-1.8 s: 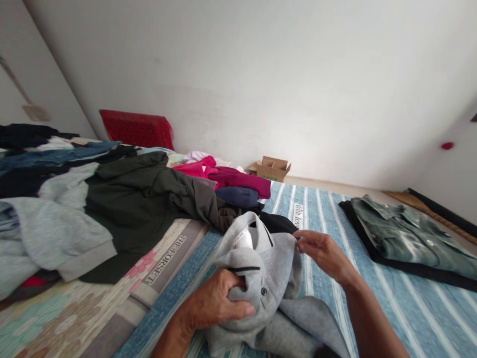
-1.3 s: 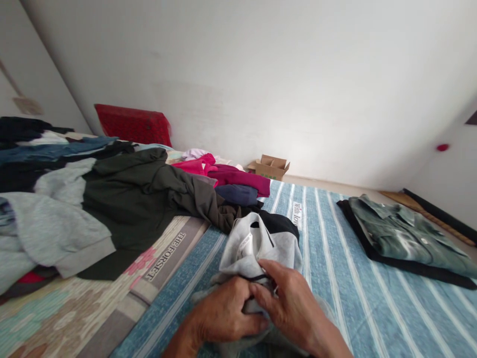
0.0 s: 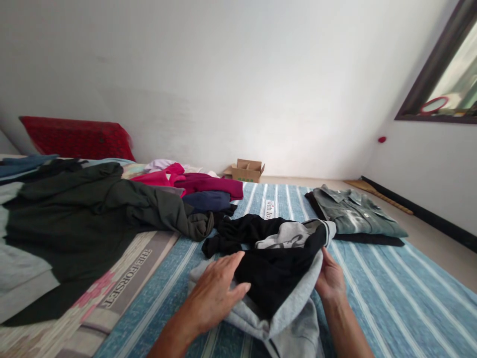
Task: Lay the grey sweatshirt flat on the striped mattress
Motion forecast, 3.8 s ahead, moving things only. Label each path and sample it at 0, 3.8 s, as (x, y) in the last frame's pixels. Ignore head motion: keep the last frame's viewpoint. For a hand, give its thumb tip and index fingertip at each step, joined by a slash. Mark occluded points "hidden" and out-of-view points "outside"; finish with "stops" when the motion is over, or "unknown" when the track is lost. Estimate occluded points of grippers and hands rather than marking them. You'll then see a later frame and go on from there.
grey sweatshirt with black sleeves: (272, 276) (257, 241)
left hand: (244, 286)/(245, 256) (217, 222)/(215, 222)
right hand: (319, 245)/(314, 243) (295, 237)/(299, 233)

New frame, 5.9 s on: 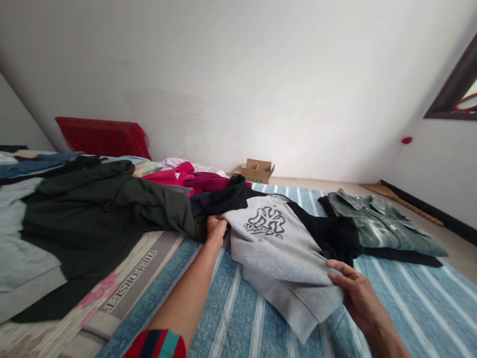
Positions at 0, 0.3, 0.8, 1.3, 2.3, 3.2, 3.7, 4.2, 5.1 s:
grey sweatshirt with black sleeves: (282, 249) (283, 250) (280, 253) (272, 260) (267, 280) (265, 278) (267, 267) (274, 256) (283, 257)
right hand: (326, 274)/(325, 264) (333, 269)/(334, 263) (349, 268)/(348, 258) (348, 299)/(339, 268) (357, 339)/(338, 299) (349, 355)/(330, 322) (343, 247)/(353, 251) (351, 225)/(355, 224) (353, 232)/(354, 230)

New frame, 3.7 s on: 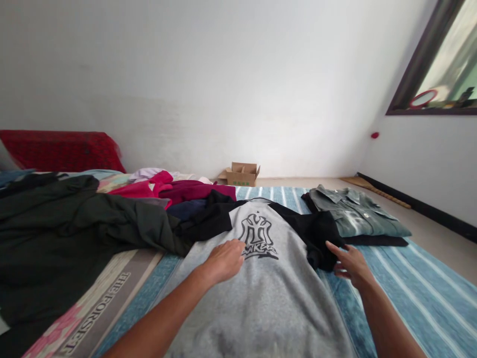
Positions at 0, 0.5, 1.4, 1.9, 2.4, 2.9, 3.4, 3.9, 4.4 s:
grey sweatshirt with black sleeves: (253, 273) (261, 261) (271, 260) (268, 261) (265, 261) (268, 266) (267, 267) (267, 269) (262, 269)
left hand: (241, 257)/(244, 255) (273, 223)/(273, 225) (282, 209)/(287, 206) (280, 205)/(283, 204) (277, 224)/(275, 220) (284, 227)/(276, 217) (284, 230)/(275, 218) (288, 230)/(282, 220) (290, 235)/(285, 224)
right hand: (324, 242)/(335, 245) (330, 220)/(334, 218) (332, 227)/(333, 224) (331, 226)/(332, 223) (329, 223)/(331, 222) (316, 281)/(322, 293) (322, 296)/(316, 287) (326, 297)/(326, 306) (309, 239)/(315, 240)

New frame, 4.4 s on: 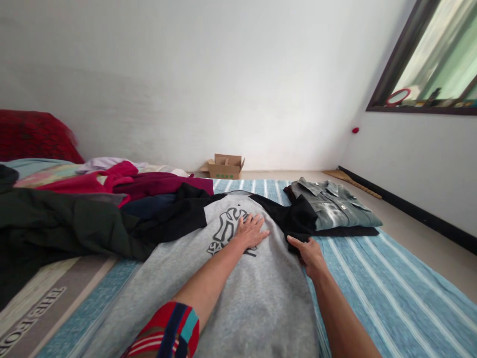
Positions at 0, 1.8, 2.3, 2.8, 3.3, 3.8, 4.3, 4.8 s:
grey sweatshirt with black sleeves: (237, 271) (221, 278) (220, 280) (221, 278) stops
left hand: (269, 231)/(265, 220) (274, 252)/(265, 237) (279, 283)/(273, 259) (281, 295)/(272, 264) (285, 302)/(273, 267) (286, 306)/(275, 268) (288, 310)/(276, 270) (288, 321)/(278, 280)

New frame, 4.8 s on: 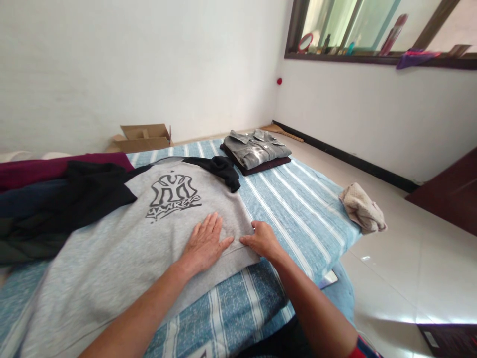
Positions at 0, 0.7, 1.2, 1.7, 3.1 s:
left hand: (230, 237)/(221, 219) (231, 234)/(216, 216) (230, 233)/(216, 216) (230, 238)/(214, 220) (214, 230)/(207, 221)

